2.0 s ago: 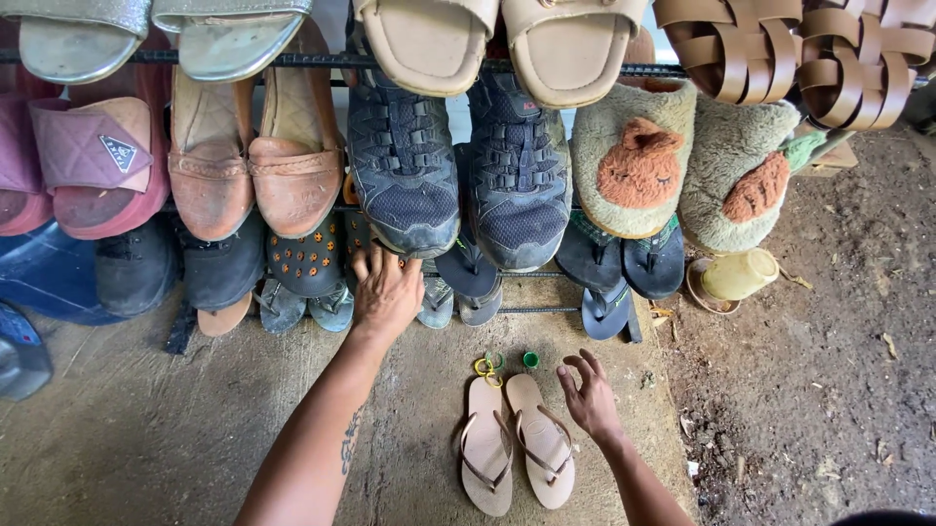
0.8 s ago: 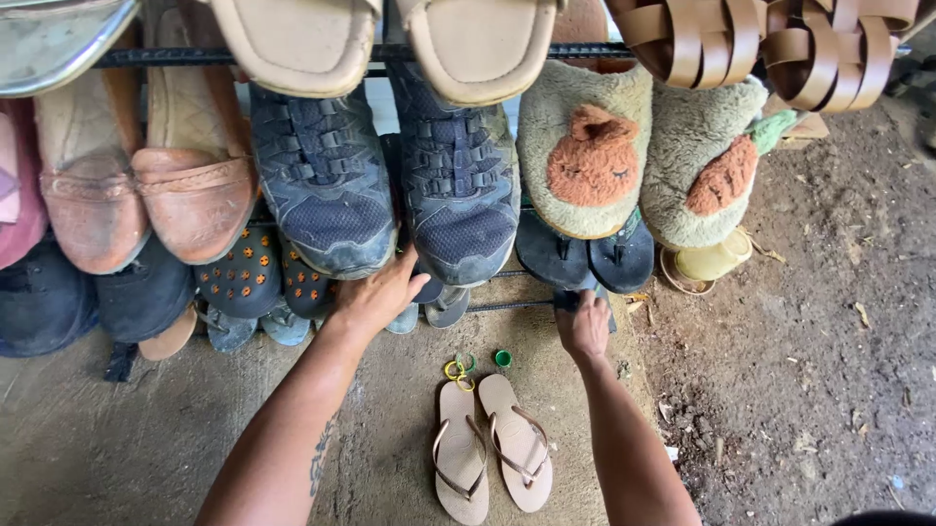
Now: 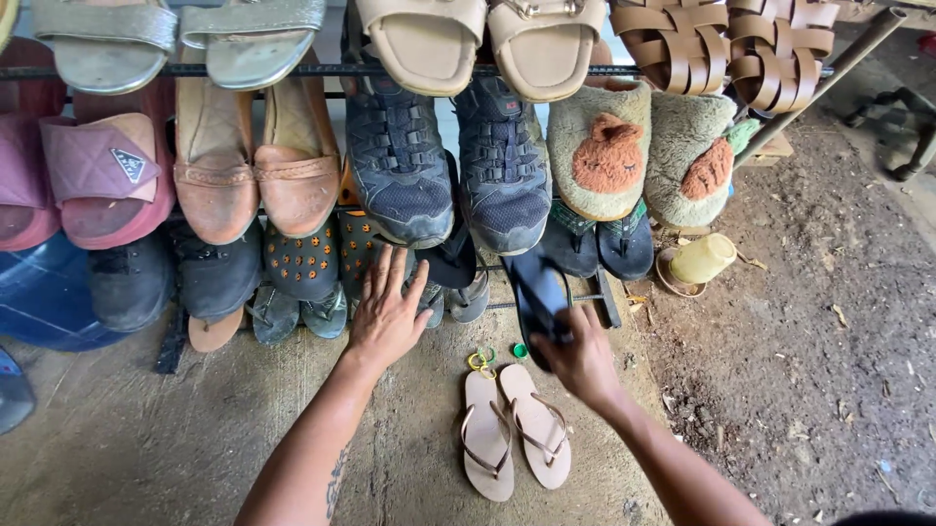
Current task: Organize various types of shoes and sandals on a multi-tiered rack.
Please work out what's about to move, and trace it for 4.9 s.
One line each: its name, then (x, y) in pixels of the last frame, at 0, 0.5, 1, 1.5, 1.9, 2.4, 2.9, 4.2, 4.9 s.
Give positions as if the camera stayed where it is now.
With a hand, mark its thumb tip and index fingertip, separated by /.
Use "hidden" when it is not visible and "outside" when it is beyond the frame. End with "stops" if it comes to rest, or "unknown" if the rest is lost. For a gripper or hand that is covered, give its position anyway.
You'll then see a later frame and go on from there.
navy flip-flop with green logo: (538, 297) (504, 262) (500, 261) (497, 262) (496, 258) (494, 266) (509, 257) stops
beige flip-flop: (535, 425) (535, 425) (535, 425) (535, 425) (535, 425) (535, 425) (535, 425) (590, 399) (601, 289)
beige flip-flop: (487, 435) (487, 435) (487, 435) (487, 435) (487, 435) (487, 435) (487, 435) (511, 442) (503, 401)
left hand: (429, 312)/(422, 261) (420, 325)/(406, 278) (424, 324)/(410, 278) (457, 375)/(454, 338) (457, 337)/(436, 300) (463, 291)/(413, 263) (463, 302)/(414, 273) (531, 512)/(527, 471) (527, 463)/(514, 430)
right hand: (535, 340)/(557, 319) (490, 260)/(499, 226) (493, 245)/(496, 226) (486, 256)/(490, 235) (485, 264)/(491, 229) (473, 285)/(462, 237) (483, 312)/(481, 274) (599, 400)/(598, 403) (582, 298)/(597, 265)

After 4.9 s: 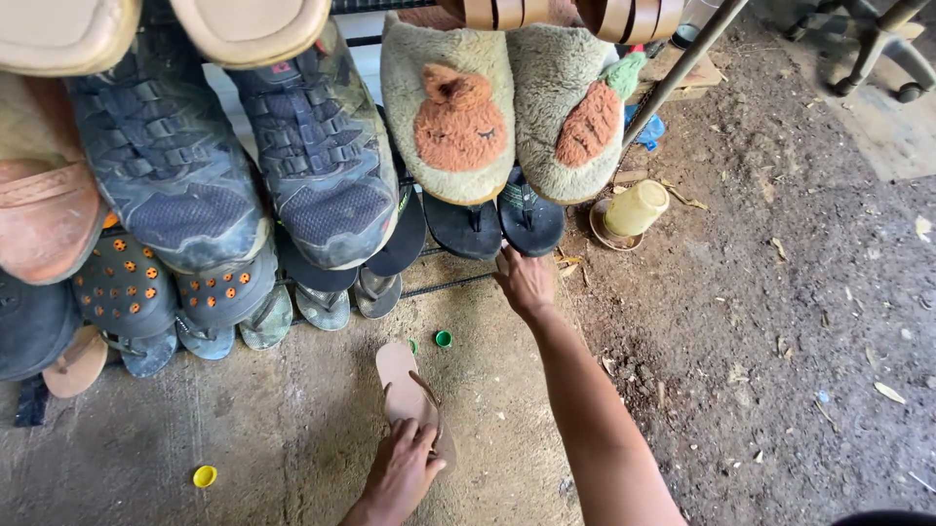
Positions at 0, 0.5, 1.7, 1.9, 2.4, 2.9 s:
beige flip-flop: (412, 403) (415, 352) (441, 278) (461, 275) stops
left hand: (445, 465)/(430, 431) (441, 414)/(426, 383) (451, 306)/(449, 275) (461, 288)/(460, 255) (455, 279)/(457, 260) (433, 342)/(428, 298)
right hand: (491, 274)/(502, 235) (490, 274)/(495, 234) (528, 303)/(554, 250) (558, 313)/(587, 267) (564, 323)/(587, 281) (520, 333)/(533, 289)

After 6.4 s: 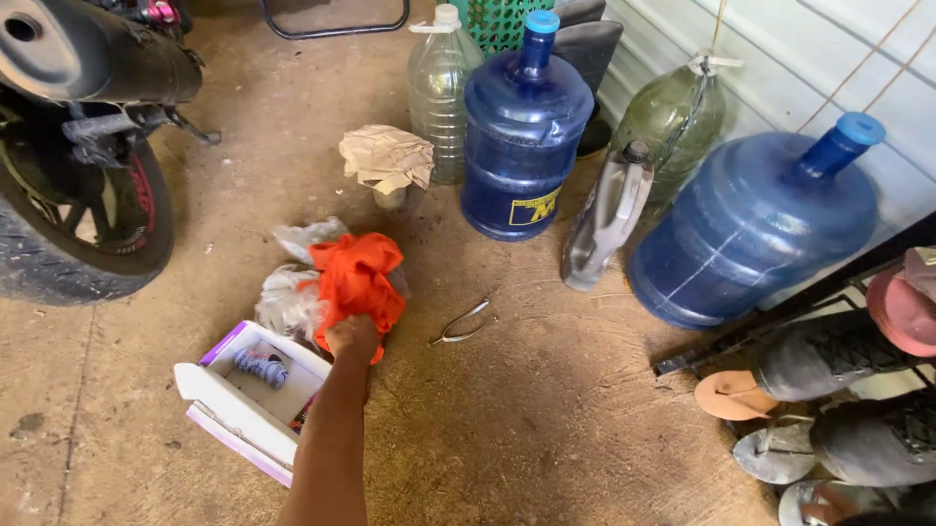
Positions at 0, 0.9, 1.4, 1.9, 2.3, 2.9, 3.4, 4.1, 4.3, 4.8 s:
orange plastic bag: (355, 285) hidden hidden hidden hidden hidden (339, 211) (339, 211) (339, 211) hidden
left hand: (363, 327)/(361, 328) outside outside outside unknown
right hand: (869, 513)/(881, 472) outside outside unknown

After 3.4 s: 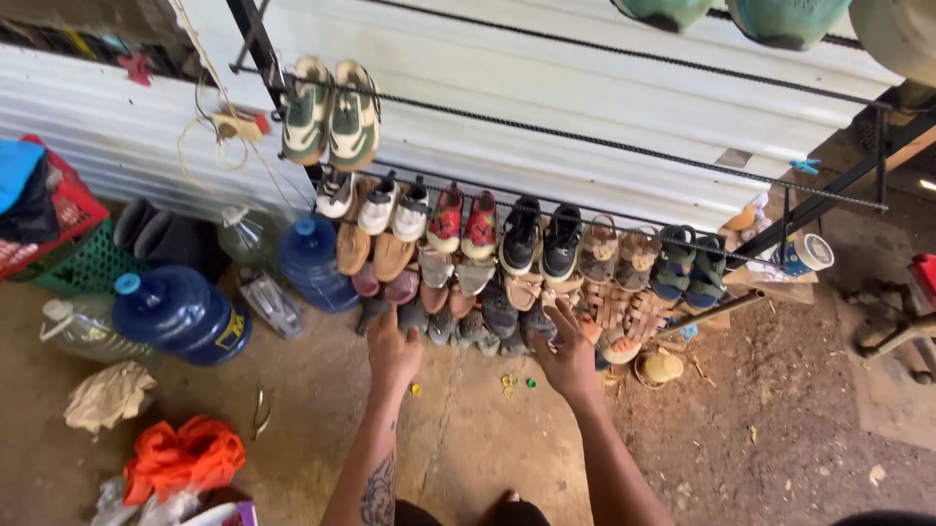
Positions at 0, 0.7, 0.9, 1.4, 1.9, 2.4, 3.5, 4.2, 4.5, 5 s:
silver heeled sandal: (434, 278) (434, 278) (434, 278) (434, 278) (434, 265) (438, 246) (453, 270) (441, 359) (440, 374) (432, 375)
silver heeled sandal: (469, 285) (469, 285) (469, 285) (469, 285) (473, 273) (482, 260) (474, 281) (452, 359) (450, 374) (444, 374)
left hand: (414, 328)/(395, 304) (519, 361)/(508, 320) (518, 354)/(505, 315) (465, 316)/(460, 285) (453, 273)/(444, 242) (453, 261)/(437, 240) (457, 258)/(448, 248) (441, 360)/(444, 342) (440, 373)/(444, 361) (432, 374)/(434, 363)
right hand: (530, 332)/(548, 303) (599, 376)/(626, 348) (582, 371)/(608, 342) (522, 334)/(539, 316) (459, 290)/(479, 264) (462, 282)/(487, 264) (463, 288)/(481, 275) (438, 396)/(440, 373) (464, 356)/(483, 338) (501, 283)/(521, 269)

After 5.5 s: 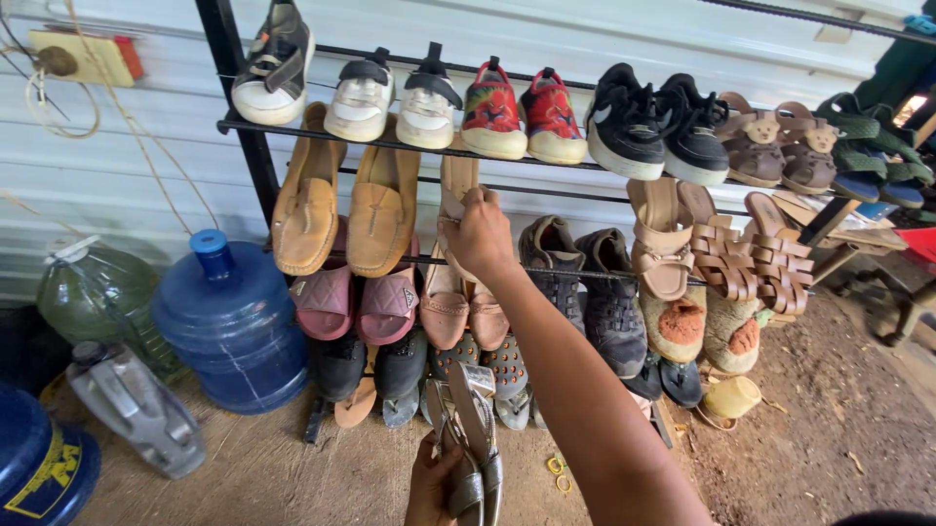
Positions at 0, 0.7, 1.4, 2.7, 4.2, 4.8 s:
silver heeled sandal: (452, 450) (453, 449) (454, 454) (472, 462) (460, 456) (462, 454)
silver heeled sandal: (478, 438) (481, 440) (482, 443) (507, 458) (495, 448) (498, 447)
beige buckled heeled sandal: (461, 216) (446, 201) (470, 214) (461, 220) stops
beige buckled heeled sandal: (661, 243) (661, 243) (661, 243) (655, 235) (531, 209) (531, 223)
left hand: (458, 448)/(445, 428) (458, 449)/(446, 430) (461, 452)/(447, 430) (482, 463)/(461, 436) (469, 456)/(447, 439) (472, 455)/(448, 437)
right hand: (441, 224)/(468, 200) (430, 201)/(451, 185) (460, 213)/(478, 196) (621, 256)/(646, 231) (483, 220)/(507, 191) (446, 223)/(463, 206)

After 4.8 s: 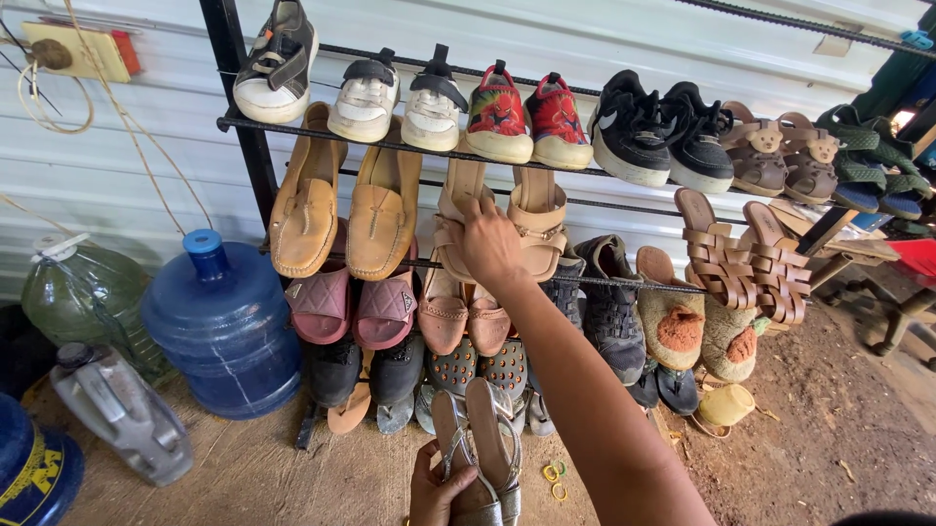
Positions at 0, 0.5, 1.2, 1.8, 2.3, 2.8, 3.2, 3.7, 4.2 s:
silver heeled sandal: (461, 460) (460, 466) (517, 439) (564, 426) (550, 417) (586, 428) (631, 328) (624, 255) (598, 245)
silver heeled sandal: (497, 453) (495, 457) (556, 437) (610, 426) (641, 417) (659, 401) (710, 324) (712, 312) (677, 252)
left hand: (471, 462)/(446, 443) (472, 465)/(446, 443) (531, 441)/(503, 407) (576, 414)/(554, 376) (554, 395)/(560, 394) (592, 410)/(593, 394) (651, 322)/(632, 286) (636, 242)/(609, 209) (606, 221)/(586, 201)
right hand: (450, 225)/(467, 209) (448, 227)/(464, 210) (564, 474)/(548, 462) (640, 447)/(613, 424) (679, 432)/(638, 406) (695, 416)/(661, 391) (737, 340)/(720, 320) (745, 324)/(715, 311) (707, 242)/(688, 235)

